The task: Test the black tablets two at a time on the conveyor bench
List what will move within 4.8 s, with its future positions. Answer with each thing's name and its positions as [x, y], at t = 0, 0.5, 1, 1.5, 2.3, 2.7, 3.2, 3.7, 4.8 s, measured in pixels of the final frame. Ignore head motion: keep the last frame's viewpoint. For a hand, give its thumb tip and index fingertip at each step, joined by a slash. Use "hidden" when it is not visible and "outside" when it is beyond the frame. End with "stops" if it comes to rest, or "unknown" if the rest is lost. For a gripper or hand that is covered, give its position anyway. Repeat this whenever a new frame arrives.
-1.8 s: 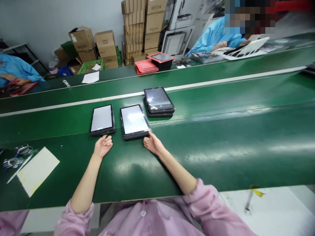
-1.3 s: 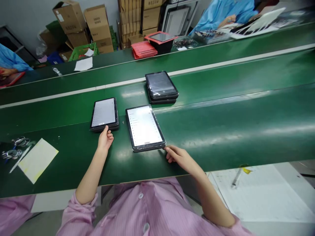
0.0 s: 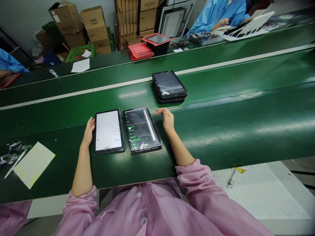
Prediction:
left hand: [95, 126]/[93, 117] [107, 129]/[109, 122] [97, 127]/[97, 121] [99, 134]/[94, 119] [92, 131]/[98, 128] unknown
right hand: [166, 109]/[156, 115] [162, 112]/[153, 117] [141, 128]/[137, 131] [148, 124]/[141, 125] [140, 130]/[137, 126] [139, 132]/[137, 125] [152, 119]/[147, 112] [158, 110]/[150, 108] [152, 107]/[145, 110]

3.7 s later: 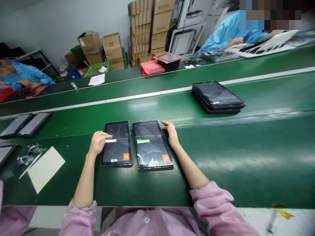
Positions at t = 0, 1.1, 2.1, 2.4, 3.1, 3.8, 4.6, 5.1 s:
black tablet: [117, 143] [117, 143] [119, 146] [119, 145] [118, 146] [117, 152] stops
left hand: [106, 137]/[111, 138] [124, 129]/[127, 124] [130, 119]/[130, 123] [128, 118]/[129, 121] [125, 123]/[128, 119] [121, 140]/[126, 126] [123, 149]/[128, 129] [124, 148]/[128, 129]
right hand: [168, 125]/[161, 122] [162, 121]/[154, 123] [156, 116]/[158, 123] [157, 116]/[159, 123] [152, 120]/[154, 118] [157, 143]/[152, 117] [160, 141]/[155, 143] [163, 135]/[159, 135]

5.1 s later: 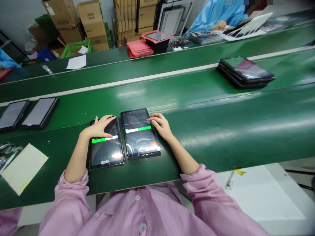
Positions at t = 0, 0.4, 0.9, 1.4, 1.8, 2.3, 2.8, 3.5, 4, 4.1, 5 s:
black tablet: [106, 143] [106, 143] [107, 143] [107, 143] [107, 143] [108, 143] [107, 144] [109, 157] [109, 158] [108, 158] [110, 162]
black tablet: [140, 133] [140, 133] [141, 133] [141, 133] [140, 133] [141, 133] [143, 138] [148, 153] [148, 153] [148, 153] [146, 155]
left hand: [114, 137]/[116, 117] [114, 137]/[118, 120] [113, 137]/[119, 126] [113, 137]/[118, 124] [113, 137]/[119, 124] [113, 137]/[114, 114] [114, 139]/[115, 118] [116, 152]/[118, 128] [116, 153]/[117, 129] [117, 153]/[117, 129] [117, 156]/[117, 131]
right hand: [152, 120]/[148, 120] [150, 121]/[149, 116] [149, 121]/[150, 118] [150, 121]/[149, 116] [150, 121]/[149, 117] [140, 106]/[138, 105] [136, 117]/[135, 114] [142, 129]/[141, 126] [142, 129]/[141, 126] [142, 129]/[141, 126] [149, 149]/[146, 143]

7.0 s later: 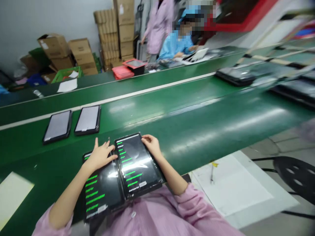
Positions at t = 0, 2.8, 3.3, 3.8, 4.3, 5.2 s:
black tablet: [102, 184] [130, 120] stops
black tablet: [138, 165] [129, 112] stops
black tablet: [58, 126] [77, 122] [80, 120] [87, 122] [95, 134] [105, 165]
black tablet: [88, 119] [88, 119] [99, 117] [113, 113] [125, 128] [138, 154]
left hand: [118, 156]/[114, 150] [82, 129]/[84, 125] [81, 130]/[84, 129] [83, 132]/[88, 130] [96, 149]/[97, 148] [107, 197]/[111, 193]
right hand: [141, 139]/[142, 138] [129, 124]/[126, 123] [116, 122]/[115, 120] [124, 118]/[124, 118] [135, 137]/[135, 134] [144, 137]/[141, 139]

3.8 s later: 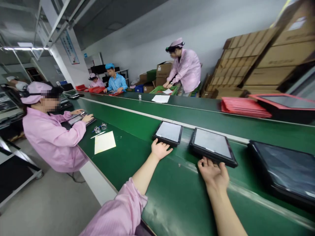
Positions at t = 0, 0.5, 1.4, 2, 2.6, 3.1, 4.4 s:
black tablet: [168, 133] [168, 148] [162, 184] [160, 184] [163, 183] [162, 182] [164, 184]
black tablet: [213, 146] [222, 176] [217, 227] stops
left hand: [158, 138]/[163, 140] [160, 160]/[163, 161] [148, 211]/[154, 215] [149, 209]/[146, 188] [138, 187]/[147, 175] [139, 177]/[146, 169] [192, 187]/[197, 167]
right hand: [217, 160]/[215, 160] [229, 200]/[228, 195] [262, 223]/[245, 217] outside outside/[203, 223] outside [243, 192]/[232, 185]

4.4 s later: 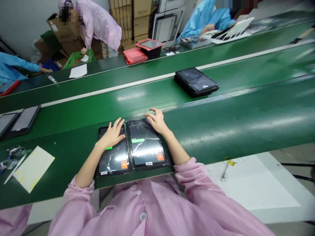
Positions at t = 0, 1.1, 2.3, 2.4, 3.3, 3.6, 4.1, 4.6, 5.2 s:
left hand: [127, 136]/[125, 120] [116, 127]/[116, 129] [126, 121]/[129, 121] [125, 121]/[128, 121] [118, 126]/[122, 116] [116, 138]/[121, 118] [117, 128]/[120, 120] [119, 146]/[120, 122] [122, 140]/[126, 128]
right hand: [147, 116]/[144, 115] [151, 117]/[147, 122] [154, 114]/[154, 121] [154, 112]/[152, 120] [150, 118]/[146, 120] [148, 139]/[145, 114] [158, 115]/[157, 111] [157, 134]/[152, 137] [161, 130]/[154, 129]

